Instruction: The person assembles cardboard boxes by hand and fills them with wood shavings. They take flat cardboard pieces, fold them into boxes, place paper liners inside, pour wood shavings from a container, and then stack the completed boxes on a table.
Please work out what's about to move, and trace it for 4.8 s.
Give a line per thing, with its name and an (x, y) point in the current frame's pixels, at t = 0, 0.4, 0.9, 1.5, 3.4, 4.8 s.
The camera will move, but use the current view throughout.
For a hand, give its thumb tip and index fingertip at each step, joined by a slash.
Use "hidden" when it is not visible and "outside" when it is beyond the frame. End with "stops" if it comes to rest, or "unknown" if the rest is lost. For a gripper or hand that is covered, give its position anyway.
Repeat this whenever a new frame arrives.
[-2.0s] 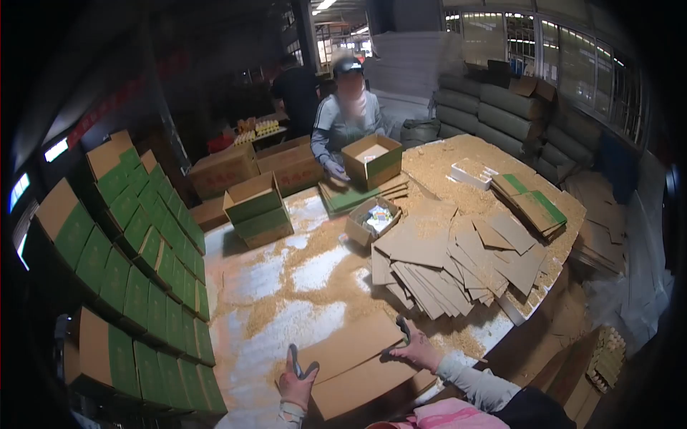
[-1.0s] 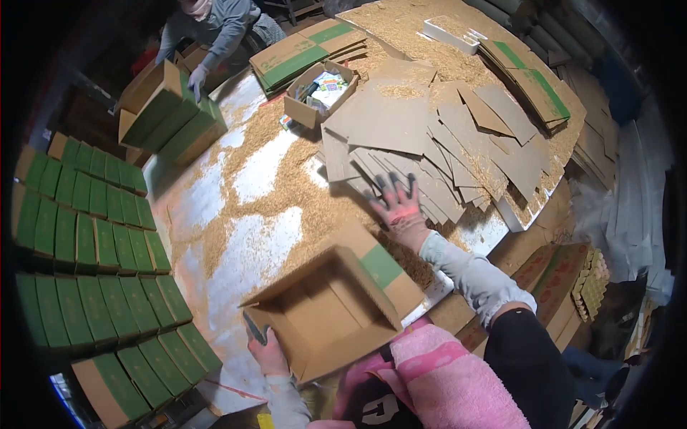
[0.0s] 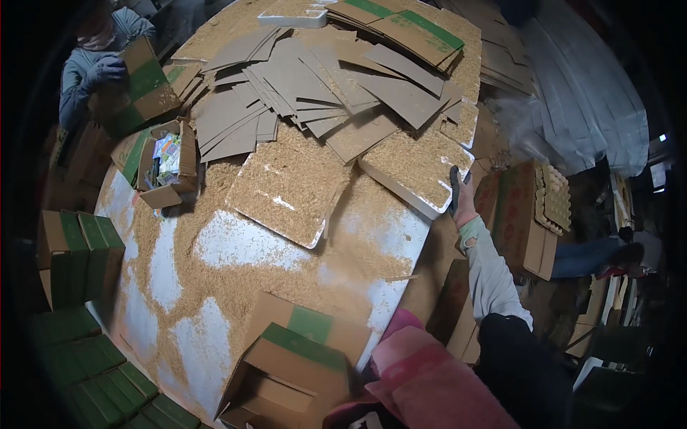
green and brown cardboard box: (288, 384) (280, 382) (307, 383) (288, 358) (290, 341) hidden
green and brown cardboard box: (311, 322) (311, 322) (311, 322) (311, 322) (311, 322) (295, 363)
white foam tray of shavings: (416, 169) (347, 261) (268, 358) (288, 350) hidden hidden
left hand: (247, 422)/(229, 420) (238, 406)/(227, 399) (224, 373)/(213, 362) (239, 380)/(221, 370) (271, 375)/(265, 364) (283, 399)/(274, 403)
right hand: (455, 173)/(454, 167) (425, 245)/(396, 247) (281, 330)/(273, 314) (325, 365)/(302, 362) (329, 289)/(317, 256) (264, 362)/(239, 345)

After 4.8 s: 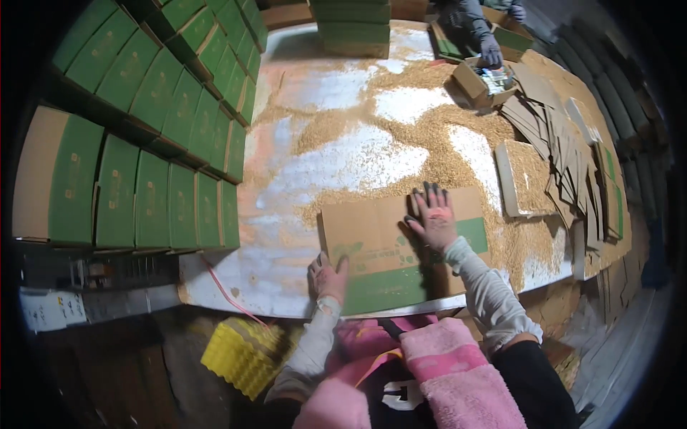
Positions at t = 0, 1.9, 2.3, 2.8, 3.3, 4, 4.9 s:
green and brown cardboard box: (403, 252) (499, 196) (502, 202) (490, 196) (481, 206) (404, 230) (432, 229)
white foam tray of shavings: (528, 179) (528, 179) (528, 179) (528, 179) (528, 179) (528, 179) (514, 182)
left hand: (343, 261)/(321, 254) (441, 210)/(431, 203) (468, 172)/(490, 139) (489, 175)/(490, 159) (421, 280)/(424, 256) (373, 202)/(358, 190) (403, 198)/(393, 187)
right hand: (405, 220)/(414, 191) (527, 191)/(521, 171) (511, 238)/(512, 229) (518, 213)/(524, 187) (548, 185)/(538, 190) (504, 236)/(525, 221) (523, 212)/(524, 223)

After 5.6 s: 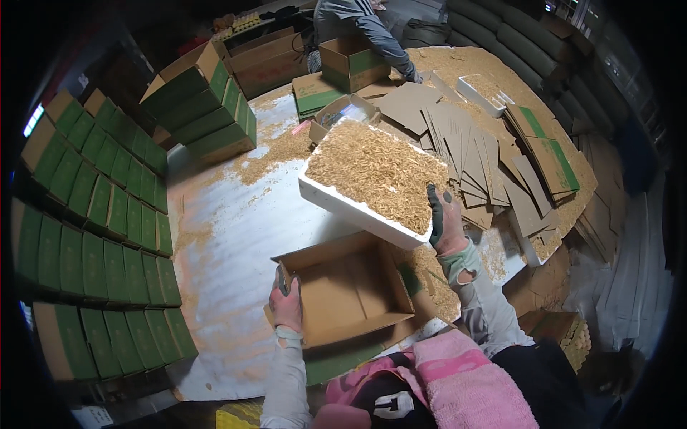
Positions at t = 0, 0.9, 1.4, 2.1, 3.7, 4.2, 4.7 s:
green and brown cardboard box: (343, 292) (399, 261) (389, 287) (389, 287) (368, 258) hidden hidden
white foam tray of shavings: (374, 182) (392, 268) (390, 268) (390, 268) hidden hidden hidden
cardboard liner sheet: hidden hidden hidden (427, 107) (376, 257) hidden hidden
pile of cardboard sheets: (467, 145) (467, 145) (449, 135) (452, 153) stops
left hand: (298, 276)/(289, 264) (345, 256)/(333, 235) (330, 169)/(325, 166) (351, 132)/(334, 130) (330, 278)/(309, 261) unknown
right hand: (430, 194)/(427, 191) (416, 252)/(415, 244) (421, 177)/(419, 167) (477, 111)/(476, 104) (418, 252)/(416, 227) unknown

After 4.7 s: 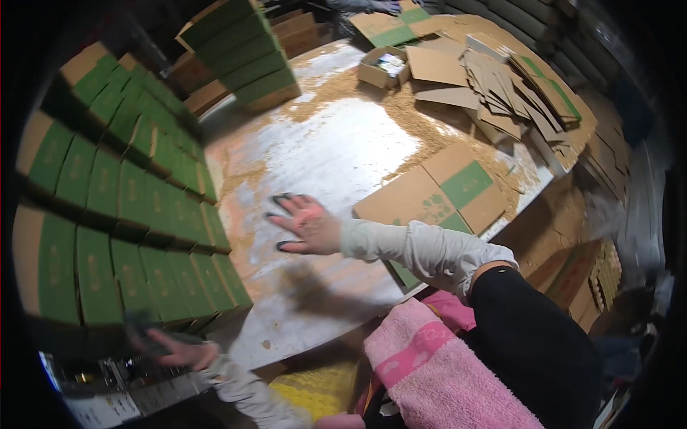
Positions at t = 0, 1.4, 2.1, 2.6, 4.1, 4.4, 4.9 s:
green and brown cardboard box: (435, 204) (488, 131) (491, 120) (476, 151) (470, 168) (473, 158) (492, 167)
white foam tray of shavings: hidden hidden hidden hidden (476, 116) (496, 115) (482, 106)
left hand: (157, 328)/(144, 323) (412, 150)/(396, 143) (454, 112)/(447, 103) (436, 238)/(430, 215) (425, 183)/(405, 176) (423, 179)/(407, 171) (437, 148)/(427, 141)
right hand: (284, 251)/(272, 216) (532, 165)/(528, 156) (490, 147)/(492, 123) (490, 130)/(486, 135) (490, 113)/(503, 120) (522, 115)/(529, 115) (521, 117)/(512, 109)

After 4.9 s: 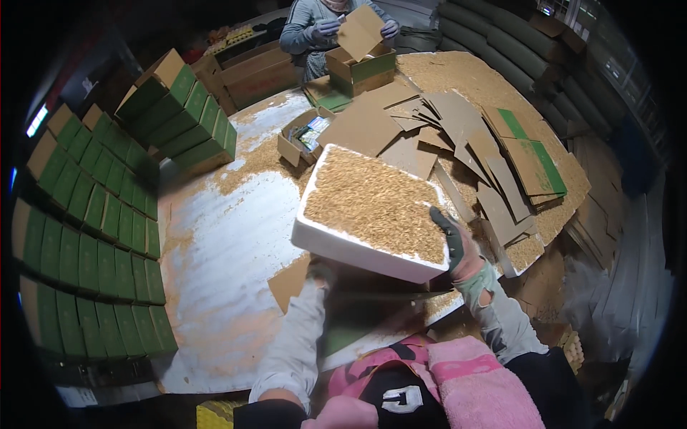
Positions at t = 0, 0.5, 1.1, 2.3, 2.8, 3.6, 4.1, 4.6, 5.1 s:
green and brown cardboard box: (370, 287) (396, 253) (392, 235) (395, 232) (395, 232) (229, 241) (222, 244) stops
green and brown cardboard box: (343, 316) (343, 316) (343, 316) (343, 316) (343, 316) (328, 293) (330, 254) (347, 259) (358, 258)
white foam tray of shavings: (374, 212) (392, 253) (390, 256) (405, 255) hidden hidden hidden hidden hidden
cardboard liner sheet: (360, 129) (360, 129) (360, 129) (364, 196) (393, 263) (227, 253) (217, 248) stops
left hand: (333, 244)/(327, 233) (336, 235)/(329, 227) (344, 249)/(334, 238) (356, 263)/(362, 246) (327, 273)/(325, 259) (309, 314)/(286, 320) (283, 320)/(278, 309) (316, 285)/(320, 268) (362, 260)/(378, 234)
right hand: (432, 226)/(427, 210) (432, 243)/(437, 229) (386, 263)/(377, 256) (439, 231)/(434, 224) (458, 249)/(454, 235) (262, 229)/(271, 214) (382, 245)/(378, 204) (386, 267)/(376, 246) (398, 288)/(386, 286)

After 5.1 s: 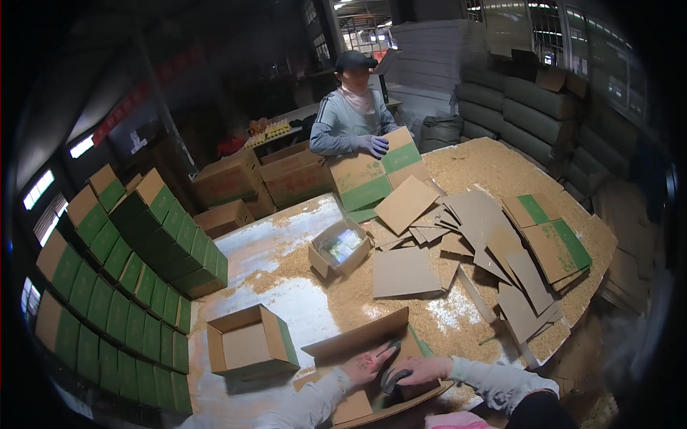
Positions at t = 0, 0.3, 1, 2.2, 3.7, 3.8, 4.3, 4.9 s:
green and brown cardboard box: (374, 370) (367, 364) (371, 381) (351, 376) (417, 368) stops
white foam tray of shavings: (542, 343) (542, 343) (542, 343) (436, 350) (444, 347) (444, 347) (444, 347) hidden
cardboard liner sheet: (407, 272) (407, 272) (407, 272) (407, 272) (418, 264) (417, 264) (431, 242) (408, 375)
left hand: (380, 370)/(395, 347) (374, 350)/(384, 332) (327, 417)/(318, 401) (336, 368)/(317, 350) (327, 255)/(313, 254) (330, 259)/(315, 258) (389, 344)/(390, 329) (403, 387)/(405, 378)
right hand: (411, 395)/(401, 393) (404, 361)/(424, 330) (412, 364)/(424, 352) (489, 350)/(469, 351) (463, 277)/(466, 283) (462, 278)/(465, 283) (480, 271)/(479, 264) (440, 368)/(438, 367)

